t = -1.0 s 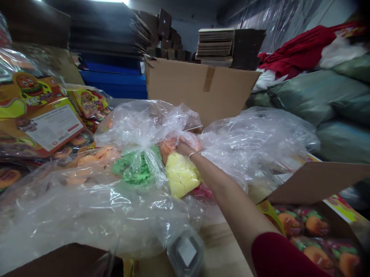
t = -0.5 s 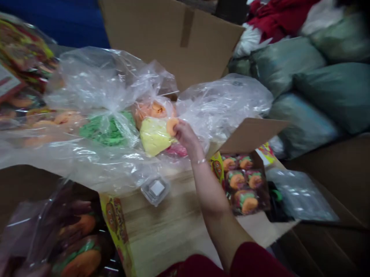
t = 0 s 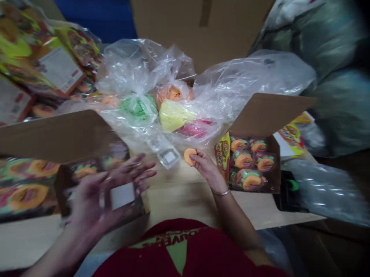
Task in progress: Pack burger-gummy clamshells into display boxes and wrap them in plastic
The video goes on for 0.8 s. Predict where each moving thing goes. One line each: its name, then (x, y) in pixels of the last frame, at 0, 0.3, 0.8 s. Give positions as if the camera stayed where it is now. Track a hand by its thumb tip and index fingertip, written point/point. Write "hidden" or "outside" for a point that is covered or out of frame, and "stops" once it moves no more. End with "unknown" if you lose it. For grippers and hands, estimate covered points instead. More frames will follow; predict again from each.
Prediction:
clear plastic clamshell: (120, 196) (152, 196) (150, 191)
orange gummy bottom bun: (190, 156) (169, 191) (149, 200)
left hand: (112, 171)/(144, 157) (147, 177)/(163, 168) (142, 178)/(162, 163)
right hand: (190, 157)/(190, 154) (171, 190)/(165, 182) (143, 243)/(140, 198)

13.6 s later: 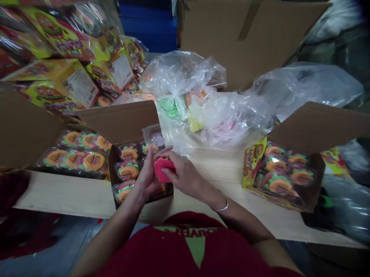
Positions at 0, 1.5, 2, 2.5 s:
green gummy lettuce: hidden hidden (182, 111) (163, 155)

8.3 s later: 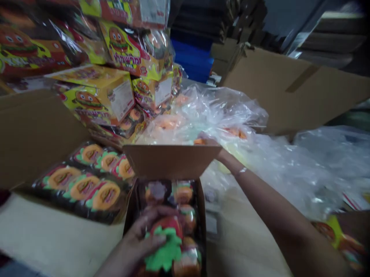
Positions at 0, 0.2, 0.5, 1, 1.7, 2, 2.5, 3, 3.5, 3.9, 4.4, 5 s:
clear plastic clamshell: (162, 229) (172, 236) outside outside outside outside outside outside outside outside outside outside
red gummy patty: (168, 230) (179, 240) outside hidden hidden hidden hidden hidden hidden hidden outside hidden
green gummy lettuce: (164, 249) (173, 260) outside outside outside outside outside outside outside outside outside outside
orange gummy top bun: (199, 142) (245, 179) outside outside outside outside outside outside outside outside outside outside
left hand: (166, 235)/(171, 215) (176, 240)/(181, 219) outside outside outside outside outside outside outside outside outside outside
right hand: (198, 146)/(200, 147) (236, 178)/(237, 176) outside outside outside outside outside outside outside outside outside outside

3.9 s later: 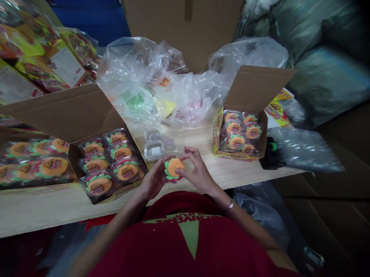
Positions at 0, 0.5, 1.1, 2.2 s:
clear plastic clamshell: (172, 162) (160, 159) (171, 155) (174, 152)
red gummy patty: hidden (165, 164) hidden (179, 169)
green gummy lettuce: (168, 172) (159, 167) (173, 164) (179, 172)
orange gummy top bun: (176, 168) (196, 162) (177, 172) (177, 175)
left hand: (164, 160)/(175, 158) (154, 167)/(162, 156) (170, 173)/(170, 150) (169, 161)/(175, 152)
right hand: (177, 170)/(180, 161) (199, 160)/(198, 153) (182, 173)/(175, 168) (184, 175)/(182, 169)

